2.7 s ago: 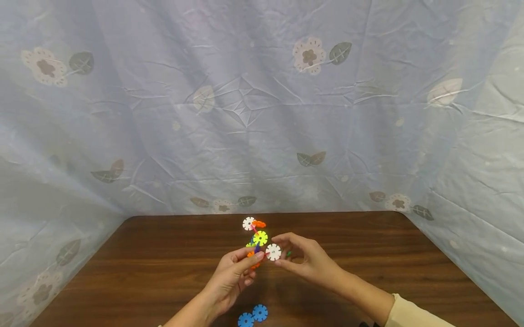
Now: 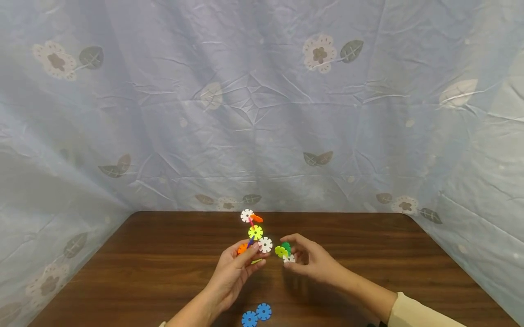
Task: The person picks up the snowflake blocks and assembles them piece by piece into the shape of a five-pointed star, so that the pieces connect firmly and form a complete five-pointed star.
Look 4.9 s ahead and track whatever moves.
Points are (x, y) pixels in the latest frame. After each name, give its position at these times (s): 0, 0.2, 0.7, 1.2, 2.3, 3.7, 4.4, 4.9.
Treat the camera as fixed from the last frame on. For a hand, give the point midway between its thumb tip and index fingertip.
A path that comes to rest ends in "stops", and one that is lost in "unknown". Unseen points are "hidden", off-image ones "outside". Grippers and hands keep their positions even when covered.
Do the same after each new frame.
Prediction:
multicolored snowflake block star assembly: (255, 238) (255, 239) (255, 239) (254, 238) (253, 237) (250, 236) (247, 231) (245, 228)
white, green and lime snowflake block cluster: (285, 253) (283, 254) (282, 253) (279, 254) (280, 248) (271, 252) (267, 248) (264, 248)
left hand: (260, 242) (261, 242) (261, 243) (261, 242) (261, 240) (250, 236) (261, 239) (264, 237)
right hand: (281, 251) (279, 253) (277, 252) (274, 251) (272, 241) (266, 250) (263, 246) (259, 245)

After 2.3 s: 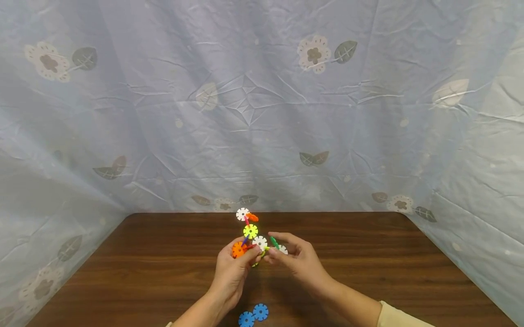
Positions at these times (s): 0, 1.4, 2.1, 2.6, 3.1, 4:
multicolored snowflake block star assembly: (250, 237) (246, 236) (243, 231) (242, 229) (243, 230) (239, 226)
white, green and lime snowflake block cluster: (276, 248) (267, 252) (263, 248) (260, 248) (259, 251) (251, 249)
left hand: (257, 241) (246, 236) (258, 239) (261, 237) (260, 240) (253, 237)
right hand: (268, 241) (263, 250) (259, 247) (256, 246) (255, 249) (258, 313)

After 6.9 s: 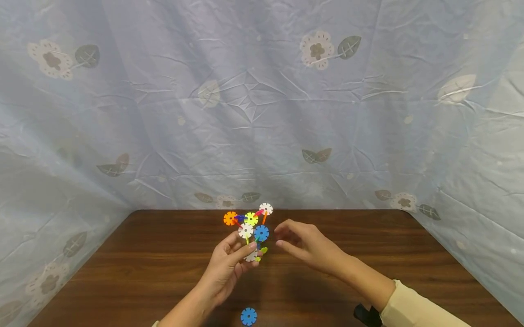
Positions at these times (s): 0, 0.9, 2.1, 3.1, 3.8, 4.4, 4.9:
multicolored snowflake block star assembly: (249, 227) (235, 225) (239, 224) (250, 227) (255, 228) stops
white, green and lime snowflake block cluster: (251, 251) (238, 248) (240, 247) (249, 250) (250, 252) (247, 254) hidden
blue snowflake disc: (261, 233) (246, 229) (251, 230) (262, 234) (265, 237) (261, 238) (261, 242)
lime and blue snowflake block cluster: (263, 252) (263, 252) (268, 249) (284, 236) (282, 235) (278, 240) (277, 242)
left hand: (255, 238) (240, 235) (241, 231) (255, 235) stops
right hand: (274, 239) (252, 252) (263, 249) (282, 233) (278, 233) (272, 237) (272, 240)

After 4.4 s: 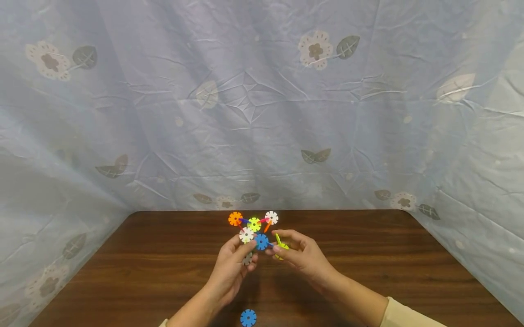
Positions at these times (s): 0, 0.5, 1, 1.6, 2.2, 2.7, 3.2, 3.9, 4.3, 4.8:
multicolored snowflake block star assembly: (252, 232) (254, 234) (256, 238) (254, 225) (252, 224) (251, 226) (245, 226) (243, 224) (246, 226) (255, 231)
white, green and lime snowflake block cluster: (247, 257) hidden hidden (238, 237) (234, 235) (232, 234) (226, 233) (223, 231) (227, 230) (234, 231)
blue snowflake disc: (261, 242) (261, 246) (260, 252) (257, 235) (253, 234) (250, 234) (244, 235) (241, 233) (243, 234) (251, 238)
lime and blue snowflake block cluster: (279, 244) (278, 247) (277, 254) (274, 239) (269, 242) (266, 246) (258, 249) (255, 248) (256, 251) (261, 257)
green snowflake disc: hidden hidden hidden hidden hidden hidden hidden hidden (272, 324) (280, 243)
left hand: (257, 236) (256, 239) (257, 243) (250, 232) (260, 234) (263, 236) (257, 238) (254, 237) (257, 238) (263, 244)
right hand: (272, 240) (272, 243) (270, 249) (267, 234) (262, 237) (259, 241) (265, 261) outside (271, 326) (279, 247)

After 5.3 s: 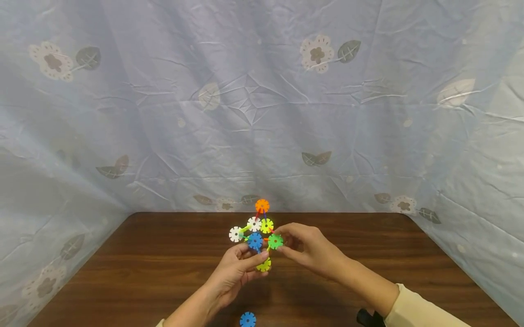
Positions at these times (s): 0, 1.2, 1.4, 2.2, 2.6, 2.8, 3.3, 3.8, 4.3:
multicolored snowflake block star assembly: (258, 233) (259, 237) (260, 237) (234, 221) (224, 218) (223, 218) (228, 219) stops
white, green and lime snowflake block cluster: (239, 234) (241, 237) (241, 237) (214, 223) (204, 221) (203, 222) (208, 222) stops
blue snowflake disc: (255, 241) (258, 246) (258, 247) (230, 228) (221, 224) (221, 226) stops
lime and blue snowflake block cluster: (264, 262) (265, 268) (265, 269) (242, 246) (233, 242) stops
green snowflake disc: (275, 242) (274, 246) (274, 248) (245, 225) (237, 221) (236, 223) (241, 224) stops
left hand: (267, 247) (270, 254) (270, 255) (243, 234) (233, 230) (234, 232) (237, 232) stops
right hand: (275, 243) (274, 246) (273, 247) (277, 236) (253, 249) (248, 241) (244, 228) (247, 231) (253, 233)

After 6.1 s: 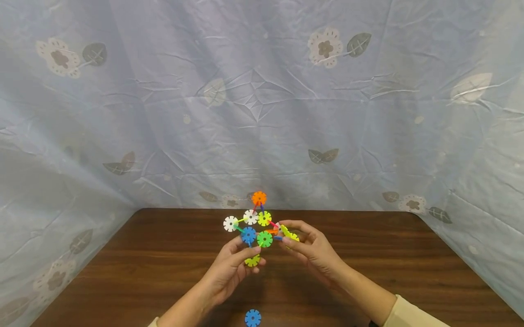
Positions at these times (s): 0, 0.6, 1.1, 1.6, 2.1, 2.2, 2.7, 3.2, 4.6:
green snowflake disc: (264, 239) (266, 244) (267, 248) stops
lime and blue snowflake block cluster: (287, 235) (285, 241) (285, 246) (284, 249) (283, 246) (284, 245) (281, 246) stops
right hand: (280, 231) (278, 237) (277, 240) (279, 243) (279, 243) (278, 243) (276, 244) (274, 244) (273, 247)

